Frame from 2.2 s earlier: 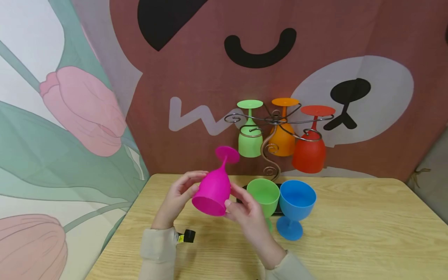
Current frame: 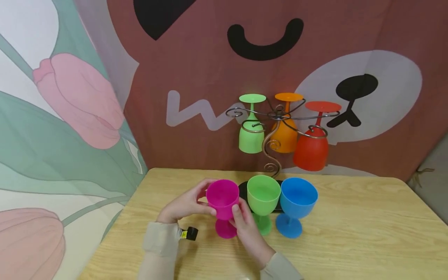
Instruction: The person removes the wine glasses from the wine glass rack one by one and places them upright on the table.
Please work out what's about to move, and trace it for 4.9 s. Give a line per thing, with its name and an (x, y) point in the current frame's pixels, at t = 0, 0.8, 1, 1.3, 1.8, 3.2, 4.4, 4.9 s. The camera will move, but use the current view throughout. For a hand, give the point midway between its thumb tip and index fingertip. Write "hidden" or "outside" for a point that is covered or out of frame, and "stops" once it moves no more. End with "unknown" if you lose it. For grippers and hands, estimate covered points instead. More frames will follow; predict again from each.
magenta plastic wine glass: (223, 202) (230, 197) (230, 197) (231, 196) (231, 196) (230, 201) stops
red plastic wine glass: (312, 145) (312, 145) (312, 145) (312, 145) (312, 145) (312, 145) (312, 145) (307, 154)
left hand: (222, 197) (227, 192) (228, 192) (229, 192) (230, 192) (220, 186) (244, 142) (245, 144)
right hand: (234, 199) (230, 208) (231, 209) (235, 207) (234, 209) (257, 222) (319, 131) (315, 137)

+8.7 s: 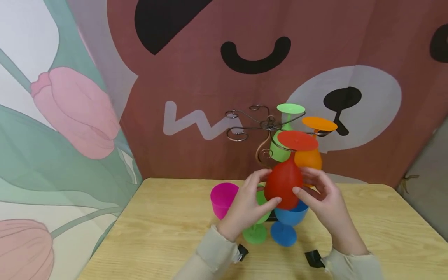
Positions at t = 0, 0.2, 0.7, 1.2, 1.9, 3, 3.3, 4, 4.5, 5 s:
red plastic wine glass: (285, 179) (286, 180) (284, 179) (281, 177) (285, 177) (293, 182) (293, 188) (285, 216) (277, 225) (285, 223)
left hand: (279, 185) (279, 186) (276, 187) (274, 183) (279, 181) (287, 186) (283, 193) (268, 210) (262, 219) (260, 215)
right hand: (299, 177) (300, 177) (298, 178) (296, 176) (301, 174) (311, 181) (310, 185) (300, 202) (290, 201) (295, 191)

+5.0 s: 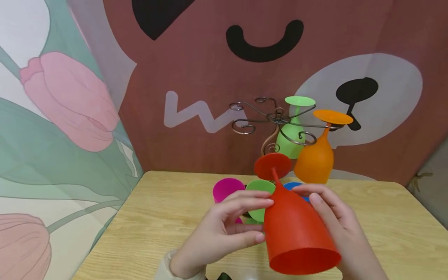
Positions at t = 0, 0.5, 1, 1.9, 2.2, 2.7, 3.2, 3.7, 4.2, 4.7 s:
red plastic wine glass: (294, 226) (300, 230) (288, 222) (275, 221) (271, 222) (266, 223) (255, 224) (248, 227) (245, 229) (241, 229)
left hand: (269, 218) (273, 221) (270, 215) (261, 207) (259, 205) (260, 208) (255, 211) (251, 213) (249, 215) (244, 217)
right hand: (306, 190) (298, 211) (299, 197) (298, 202) (293, 205) (287, 209) (276, 212) (267, 215) (263, 216) (257, 217)

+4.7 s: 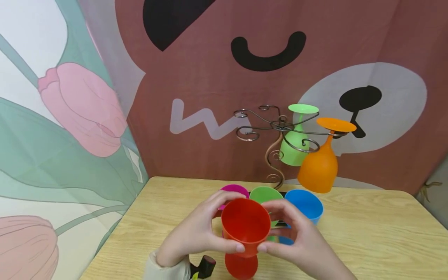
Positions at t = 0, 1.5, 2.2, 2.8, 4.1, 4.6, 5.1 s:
red plastic wine glass: (245, 233) (182, 220) (187, 213) (194, 208) (189, 212) stops
left hand: (248, 221) (180, 204) (183, 201) (189, 195) (186, 179) (215, 179) (247, 156)
right hand: (261, 222) (196, 216) (198, 216) (205, 213) (219, 237) (286, 191) (322, 143)

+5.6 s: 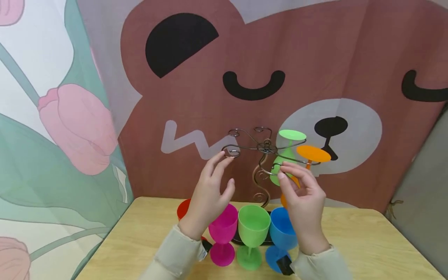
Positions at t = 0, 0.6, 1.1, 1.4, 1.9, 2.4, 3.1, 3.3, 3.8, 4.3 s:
orange plastic wine glass: hidden (305, 191) (300, 180) (291, 198) (290, 201) (290, 200) (288, 198) stops

